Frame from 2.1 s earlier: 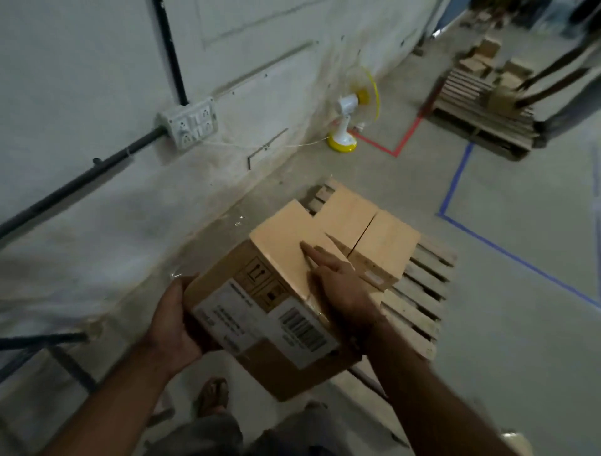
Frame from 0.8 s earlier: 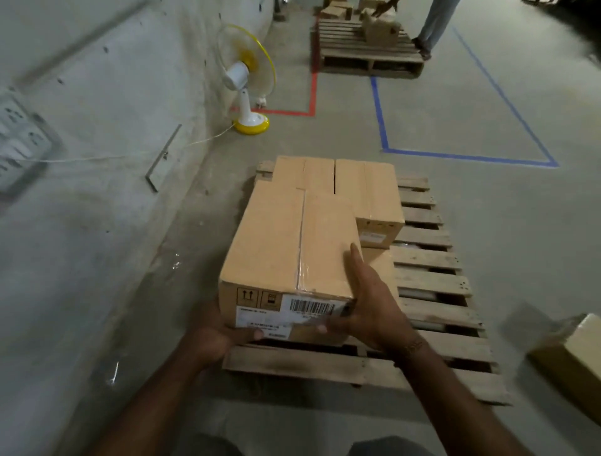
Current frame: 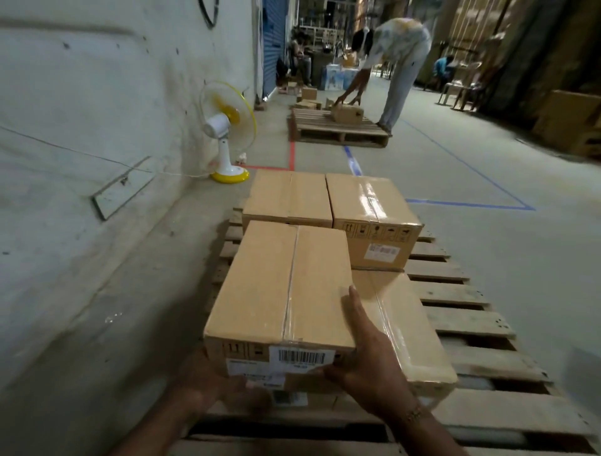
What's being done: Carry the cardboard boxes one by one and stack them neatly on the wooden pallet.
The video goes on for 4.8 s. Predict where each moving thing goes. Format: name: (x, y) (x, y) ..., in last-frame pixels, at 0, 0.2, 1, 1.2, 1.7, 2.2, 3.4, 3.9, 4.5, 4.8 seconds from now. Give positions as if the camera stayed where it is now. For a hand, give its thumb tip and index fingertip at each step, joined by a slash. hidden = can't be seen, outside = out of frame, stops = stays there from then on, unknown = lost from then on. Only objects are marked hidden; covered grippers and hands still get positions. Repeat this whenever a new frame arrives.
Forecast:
cardboard box with shipping labels: (285, 301) (283, 298) (288, 294) (288, 294) (287, 292) (287, 292) (296, 268) stops
left hand: (253, 388)/(246, 345) (259, 395)/(244, 352) (261, 387)/(247, 351) (260, 387)/(247, 352) (252, 388)/(244, 352) (260, 386)/(247, 354) (449, 101)/(435, 109) unknown
right hand: (314, 368)/(356, 282) (314, 367)/(361, 279) (322, 359)/(347, 288) (321, 358)/(344, 289) (314, 349)/(359, 273) (316, 337)/(339, 287) (565, 12)/(521, 48) unknown

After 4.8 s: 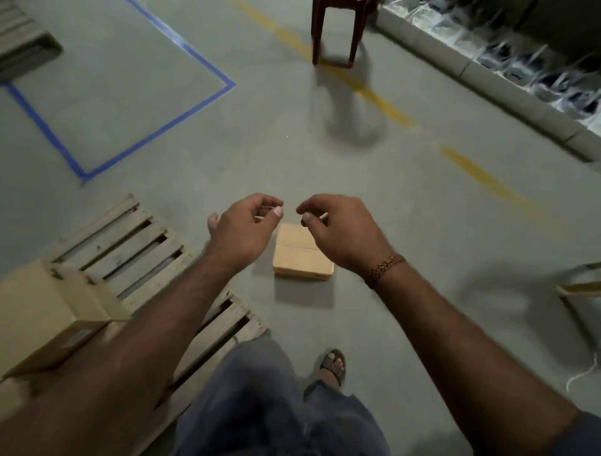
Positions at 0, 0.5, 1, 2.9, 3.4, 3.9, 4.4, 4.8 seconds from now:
cardboard box with barcode and hazard mark: (302, 252) (302, 252) (297, 252) hidden (151, 292) (52, 406) outside outside
left hand: (284, 205)/(288, 204) (288, 184)/(289, 186) (298, 255)/(302, 267) unknown
right hand: (305, 213)/(297, 210) (313, 185)/(312, 189) (317, 240)/(323, 238) unknown

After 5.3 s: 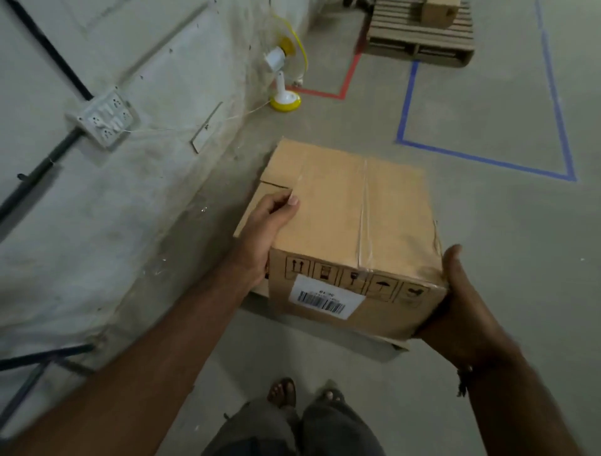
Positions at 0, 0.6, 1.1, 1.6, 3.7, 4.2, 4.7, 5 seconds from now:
cardboard box with barcode and hazard mark: (357, 244) (317, 255) (318, 243) (318, 241) (324, 230) stops
left hand: (298, 195)/(297, 197) (287, 278)/(283, 238) (292, 266)/(292, 235) (293, 264)/(292, 235) (301, 259)/(305, 224) (312, 251)/(305, 221) (322, 259)/(302, 222) (330, 228)/(302, 215)
right hand: (448, 246)/(399, 241) (334, 267)/(336, 263) (337, 259)/(336, 258) (337, 256)/(337, 254) (327, 261)/(329, 253) unknown

